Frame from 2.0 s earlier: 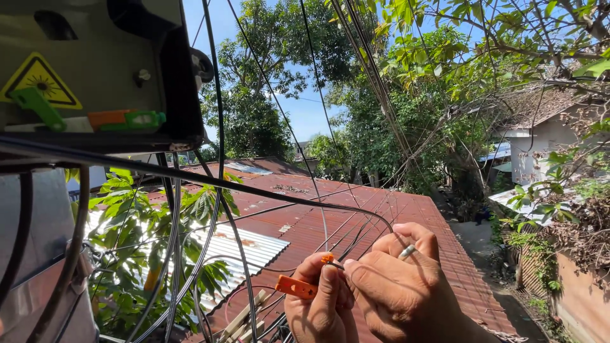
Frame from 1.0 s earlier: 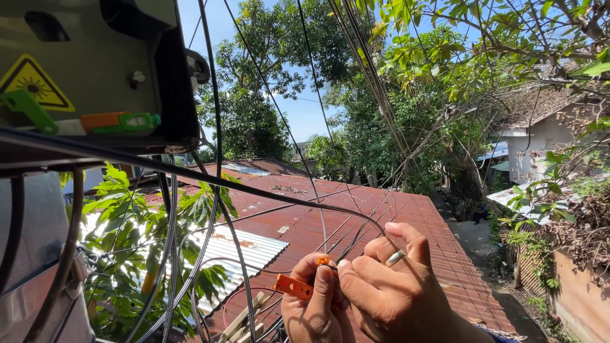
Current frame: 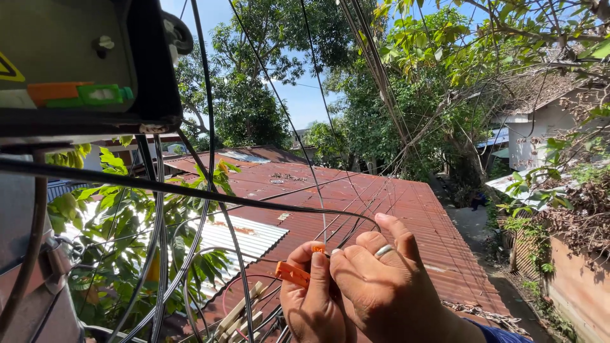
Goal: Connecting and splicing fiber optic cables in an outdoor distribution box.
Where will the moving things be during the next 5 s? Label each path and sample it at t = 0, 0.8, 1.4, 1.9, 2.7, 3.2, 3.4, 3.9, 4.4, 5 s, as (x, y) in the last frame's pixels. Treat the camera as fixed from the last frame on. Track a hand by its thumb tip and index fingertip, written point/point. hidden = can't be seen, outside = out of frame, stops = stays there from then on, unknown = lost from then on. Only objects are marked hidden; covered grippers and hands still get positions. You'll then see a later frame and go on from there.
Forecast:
orange plastic fiber length guide: (294, 274) (287, 284) (287, 282) (282, 283) (280, 287) (280, 290) (280, 292) (287, 294) (285, 289) (287, 287)
black fiber drop cable with orange end clip: (303, 209) (311, 171) (302, 176) (294, 193) (303, 167) (305, 177) (306, 178) (304, 187) (302, 183) (307, 182)
left hand: (316, 256)/(316, 247) (315, 261)/(315, 250) (317, 260)/(319, 251) (317, 265)/(312, 257) (314, 268)/(310, 257) (313, 267)/(308, 261) (314, 270)/(308, 263) (311, 272)/(313, 257) (311, 267)/(313, 252) (317, 263)/(316, 253)
right hand: (335, 279)/(336, 268) (345, 268)/(329, 252) (341, 268)/(335, 262) (338, 274)/(338, 266) (336, 273)/(329, 265) (328, 276)/(327, 268) (327, 276)/(330, 268) (328, 273)/(330, 262) (328, 267)/(329, 258) (332, 269)/(326, 251)

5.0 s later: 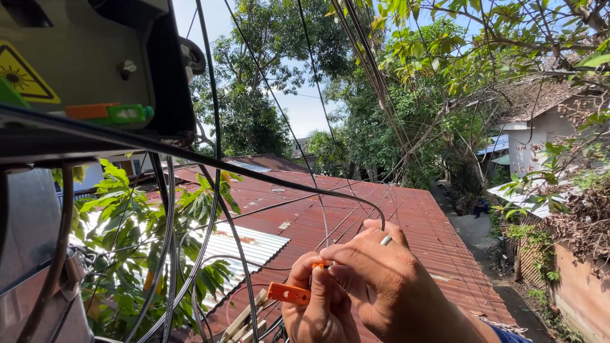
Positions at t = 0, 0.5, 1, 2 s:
orange plastic fiber length guide: (290, 294) (292, 305) (292, 311) (292, 311)
black fiber drop cable with orange end clip: (309, 190) (310, 204) (298, 203) (303, 203)
left hand: (320, 270)/(319, 260) (324, 277)/(323, 266) (326, 281)/(318, 273) (318, 279)/(313, 270)

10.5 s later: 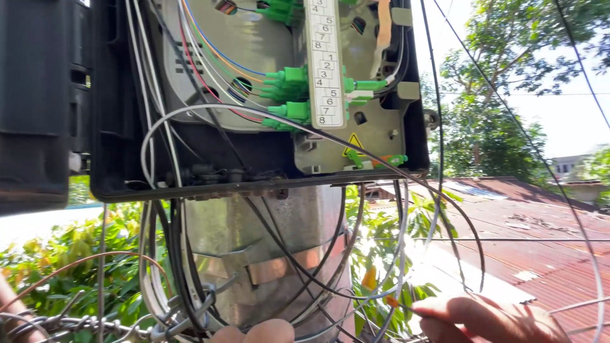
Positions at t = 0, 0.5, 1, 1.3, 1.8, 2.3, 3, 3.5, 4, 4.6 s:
orange plastic fiber length guide: hidden (417, 301) (444, 254) (428, 250) (439, 251) (422, 253) (405, 241) (398, 237) (395, 240) (390, 232)
black fiber drop cable with orange end clip: (338, 141) (336, 131) (324, 141) (322, 139) (334, 139) (323, 136) (356, 140) (349, 136) (347, 141) (343, 133)
right hand: (438, 334)/(435, 314) (498, 294)/(497, 269) (505, 270)/(502, 255) (475, 278)/(478, 266) (469, 289)/(476, 280) (482, 287)/(481, 275) (424, 284)/(445, 290) (413, 277)/(430, 286) (407, 289)/(420, 293) (412, 279)/(426, 282)

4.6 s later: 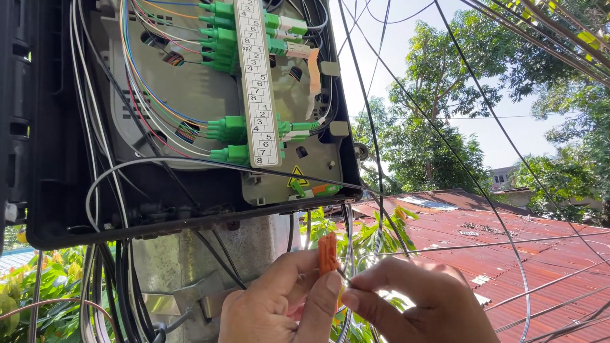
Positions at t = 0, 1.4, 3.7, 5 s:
orange plastic fiber length guide: (328, 260) (339, 253) hidden hidden
black fiber drop cable with orange end clip: (286, 174) (213, 167) hidden hidden
right hand: (351, 300)/(364, 302) (360, 284)/(366, 289) outside outside

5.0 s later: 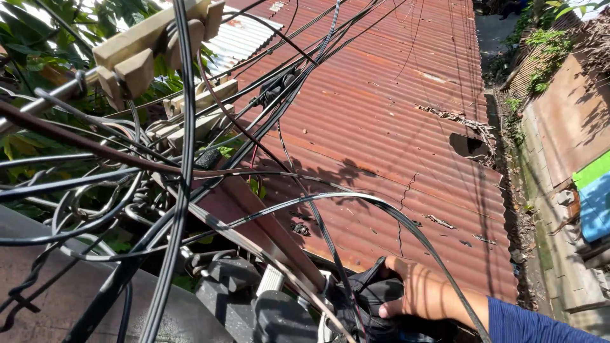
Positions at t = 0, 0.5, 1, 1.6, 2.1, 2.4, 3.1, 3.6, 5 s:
right hand: (396, 311)/(397, 271) (482, 283)/(424, 244) unknown

